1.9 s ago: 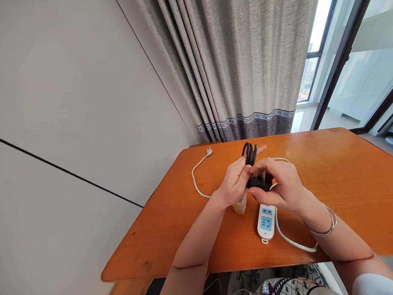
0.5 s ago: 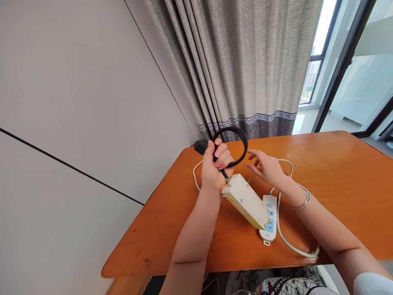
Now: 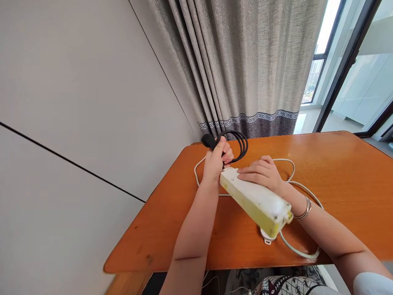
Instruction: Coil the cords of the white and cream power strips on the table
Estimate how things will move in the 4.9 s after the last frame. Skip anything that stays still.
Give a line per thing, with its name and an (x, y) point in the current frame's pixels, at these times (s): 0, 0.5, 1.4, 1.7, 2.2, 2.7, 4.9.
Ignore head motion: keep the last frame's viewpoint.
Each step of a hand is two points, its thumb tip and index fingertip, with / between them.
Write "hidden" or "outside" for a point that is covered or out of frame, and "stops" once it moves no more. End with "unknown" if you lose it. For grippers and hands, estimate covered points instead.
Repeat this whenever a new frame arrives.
cream power strip with black cord: (255, 202) (260, 152) (257, 155) (257, 153) (271, 139) (266, 142) (321, 144)
left hand: (227, 132)/(225, 144) (249, 148)/(255, 152) (247, 148)/(257, 154) (244, 145)/(254, 150) (246, 144)/(254, 148) (245, 142)/(250, 145) (260, 160)/(256, 151)
right hand: (248, 186)/(237, 178) (260, 155)/(255, 150) (257, 157)/(253, 154) (259, 153)/(255, 151) (271, 136)/(271, 137) (263, 141)/(263, 141) (323, 144)/(329, 146)

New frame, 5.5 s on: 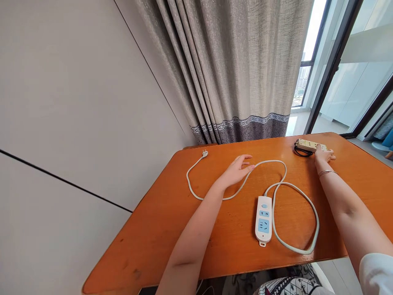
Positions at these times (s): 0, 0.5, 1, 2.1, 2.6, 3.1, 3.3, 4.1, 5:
left hand: (256, 168)/(253, 159) (257, 173)/(255, 165) (258, 175)/(257, 169) (259, 177)/(258, 167) (260, 179)/(260, 170) (261, 180)/(261, 171) stops
right hand: (317, 146)/(328, 148) (299, 155)/(298, 154) (299, 155)/(297, 152) (299, 156)/(299, 153) (299, 154)/(299, 155) (299, 154)/(298, 154) (298, 156)/(300, 156) (302, 156)/(300, 154) (299, 154)/(300, 153)

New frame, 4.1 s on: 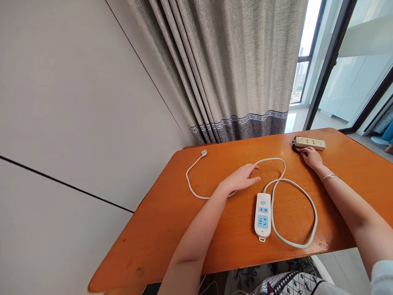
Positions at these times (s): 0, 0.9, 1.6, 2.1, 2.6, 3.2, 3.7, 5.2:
white power strip with blue sockets and white cord: (263, 215) (263, 215) (263, 215) (263, 215) (263, 215) (256, 214) (253, 213) (249, 177)
left hand: (260, 179)/(260, 170) (260, 180)/(260, 171) (261, 182)/(262, 173) (261, 182)/(262, 174) (260, 175)/(261, 170) (224, 147)/(226, 143) (247, 160)/(248, 155) (253, 162)/(255, 161)
right hand: (301, 152)/(298, 150) (297, 150)/(298, 150) (297, 152)/(300, 150) (294, 151)/(299, 150) (284, 148)/(280, 152) (258, 167)/(255, 165) (265, 170)/(264, 172) (242, 192)/(247, 180)

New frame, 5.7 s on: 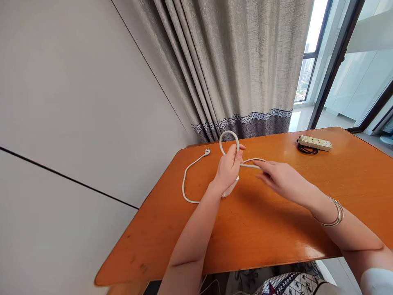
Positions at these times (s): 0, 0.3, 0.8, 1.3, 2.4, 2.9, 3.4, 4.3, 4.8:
white power strip with blue sockets and white cord: (231, 188) (246, 201) (248, 205) (254, 202) (230, 170) (234, 177) (247, 196) (249, 207) (249, 207)
left hand: (242, 150)/(245, 150) (255, 160)/(262, 170) (250, 157)/(248, 173) (248, 152)/(241, 168) (178, 145)/(211, 147) (220, 152)/(237, 161) (262, 168)/(257, 185) (248, 158)/(248, 167) (253, 156)/(251, 168)
right hand: (257, 176)/(251, 167) (273, 150)/(262, 144) (268, 146)/(264, 160) (267, 149)/(260, 160) (256, 174)/(250, 157) (250, 186)/(246, 182) (251, 181)/(256, 153) (255, 163)/(247, 150) (255, 162)/(247, 155)

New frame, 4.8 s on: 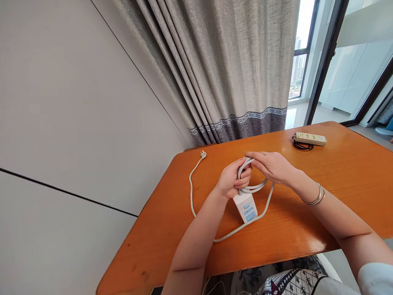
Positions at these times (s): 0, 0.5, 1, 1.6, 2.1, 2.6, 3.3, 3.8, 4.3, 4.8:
white power strip with blue sockets and white cord: (246, 207) (247, 207) (246, 204) (247, 204) (243, 202) (247, 201) (231, 176) (229, 174) (211, 175) (244, 204)
left hand: (248, 156)/(246, 169) (249, 155)/(245, 173) (250, 155)/(249, 169) (248, 151)/(248, 171) (247, 156)/(247, 173) (237, 154)/(235, 169) (187, 147)/(210, 160) (197, 157)/(215, 146) (241, 158)/(240, 144) (252, 183)/(256, 188)
right hand: (250, 162)/(243, 155) (250, 163)/(240, 152) (253, 165)/(247, 167) (251, 162)/(243, 158) (252, 161)/(243, 156) (260, 151)/(249, 159) (241, 183)/(238, 169) (245, 174)/(237, 161) (250, 197)/(246, 194) (256, 176)/(248, 166)

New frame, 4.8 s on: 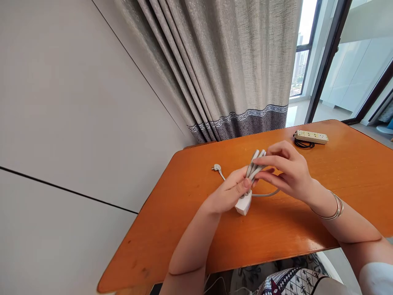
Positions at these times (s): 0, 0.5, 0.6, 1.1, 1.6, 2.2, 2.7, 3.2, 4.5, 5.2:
white power strip with blue sockets and white cord: (244, 203) (244, 207) (244, 206) (244, 186) (233, 176) (200, 157) (234, 203) (242, 212) (233, 179) (237, 176)
left hand: (253, 182)/(256, 186) (233, 173)/(238, 182) (218, 164)/(225, 176) (198, 143)/(215, 157) (181, 151)/(204, 143) (216, 154)/(208, 135) (245, 168)/(257, 170) (237, 162)/(238, 175) (219, 158)/(224, 163) (232, 156)/(236, 166)
right hand: (257, 175)/(249, 165) (266, 146)/(252, 142) (262, 146)/(248, 145) (251, 171)/(244, 148) (250, 167)/(241, 154) (251, 187)/(253, 187) (257, 170)/(250, 161) (261, 151)/(245, 152) (246, 185)/(238, 175) (247, 197)/(241, 170)

